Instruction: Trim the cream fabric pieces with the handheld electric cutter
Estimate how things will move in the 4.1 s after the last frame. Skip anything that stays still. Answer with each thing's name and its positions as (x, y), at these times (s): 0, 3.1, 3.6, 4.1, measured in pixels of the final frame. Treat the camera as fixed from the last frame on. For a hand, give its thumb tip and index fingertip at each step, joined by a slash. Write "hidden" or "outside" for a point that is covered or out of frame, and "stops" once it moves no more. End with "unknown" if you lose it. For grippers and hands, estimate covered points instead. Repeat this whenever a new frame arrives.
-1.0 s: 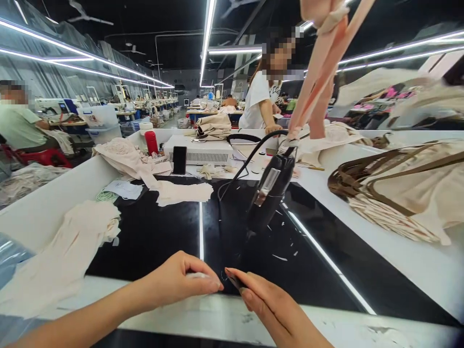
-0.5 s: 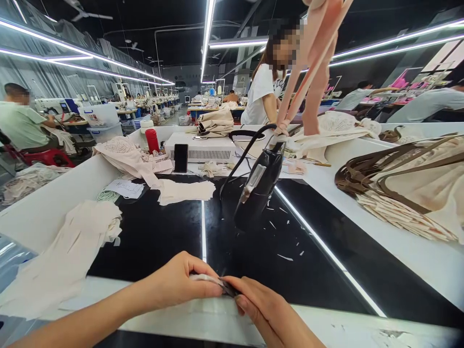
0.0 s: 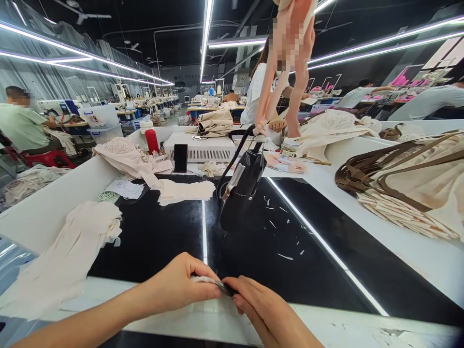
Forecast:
cream fabric piece: (206, 281) hidden hidden (173, 259)
teal thread snips: (227, 289) (276, 249) stops

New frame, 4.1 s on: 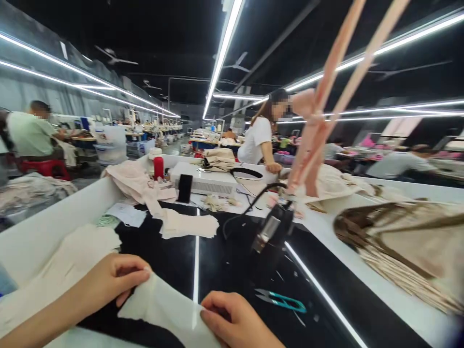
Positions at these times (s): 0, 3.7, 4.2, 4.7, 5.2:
cream fabric piece: (168, 309) hidden hidden (189, 317) (192, 314)
right hand: (199, 311)/(198, 324) (172, 332)/(169, 327) unknown

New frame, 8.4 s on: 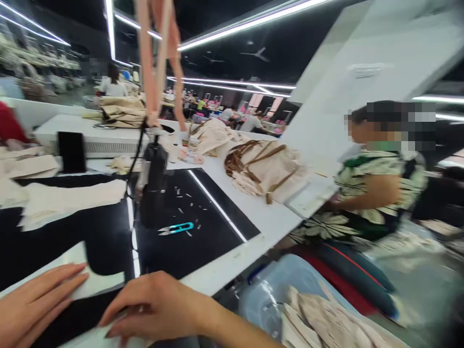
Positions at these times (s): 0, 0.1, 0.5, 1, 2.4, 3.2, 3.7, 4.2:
black handheld electric cutter: (152, 184) (152, 184) (175, 177) (154, 176) (146, 182) stops
cream fabric piece: hidden (22, 296) (45, 310) (37, 322) (27, 334) stops
right hand: (107, 333)/(106, 329) (136, 289)/(135, 292) (149, 209)/(167, 181) (114, 194)/(134, 180) (109, 197)/(123, 183) stops

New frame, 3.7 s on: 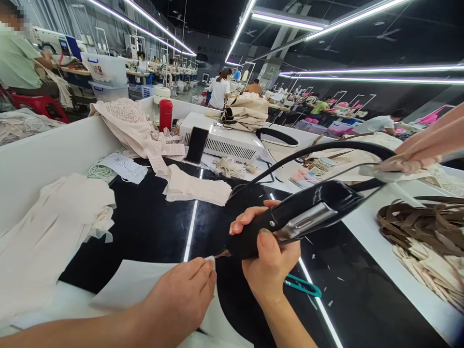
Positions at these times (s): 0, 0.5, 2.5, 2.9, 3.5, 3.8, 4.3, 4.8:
black handheld electric cutter: (294, 217) (291, 219) (254, 208) (288, 228) (349, 277) (331, 266) (329, 264) (323, 262)
cream fabric piece: (146, 280) (147, 280) hidden (191, 274) (153, 272) (149, 268) (148, 265) (148, 265)
right hand: (259, 224)/(266, 205) (255, 222)/(263, 205) (220, 224)/(250, 215) (254, 244)/(289, 240) (300, 271)/(330, 267) (285, 261)/(320, 256) (283, 261)/(316, 252) (284, 261)/(310, 255)

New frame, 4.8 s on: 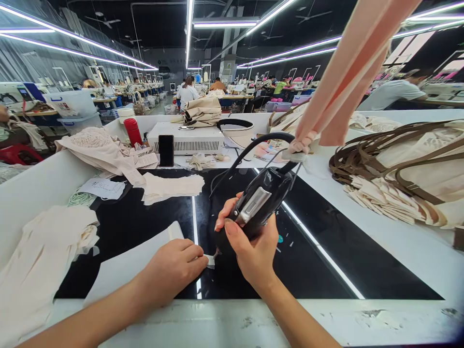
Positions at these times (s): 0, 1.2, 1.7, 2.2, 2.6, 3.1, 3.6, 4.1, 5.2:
black handheld electric cutter: (256, 209) (259, 202) (255, 204) (260, 209) (256, 210) (262, 214) (266, 218) (272, 219) (250, 207)
right hand: (221, 215)/(237, 205) (223, 210)/(240, 203) (220, 211)/(236, 206) (224, 216)/(240, 205) (223, 216)/(236, 210) (224, 223)/(241, 208) (225, 226)/(242, 216) (230, 231)/(244, 215) (211, 216)/(229, 205)

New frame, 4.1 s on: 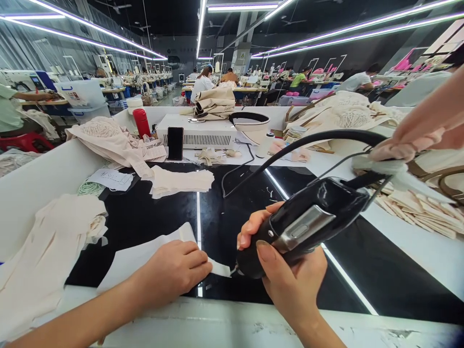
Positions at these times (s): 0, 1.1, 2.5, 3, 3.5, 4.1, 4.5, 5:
black handheld electric cutter: (302, 226) (276, 211) (287, 216) (281, 223) (311, 229) (308, 229) stops
left hand: (203, 265)/(208, 268) (206, 265)/(210, 266) (204, 266)/(208, 268) (207, 268)/(211, 266) (202, 265)/(209, 267) (208, 269)/(211, 267) (211, 284)/(219, 266) (208, 282)/(218, 265)
right hand: (250, 236)/(266, 218) (228, 217)/(249, 206) (245, 219)/(263, 205) (235, 230)/(252, 212) (259, 237)/(273, 215) (253, 233)/(273, 213) (255, 234)/(274, 216) (251, 229)/(273, 214)

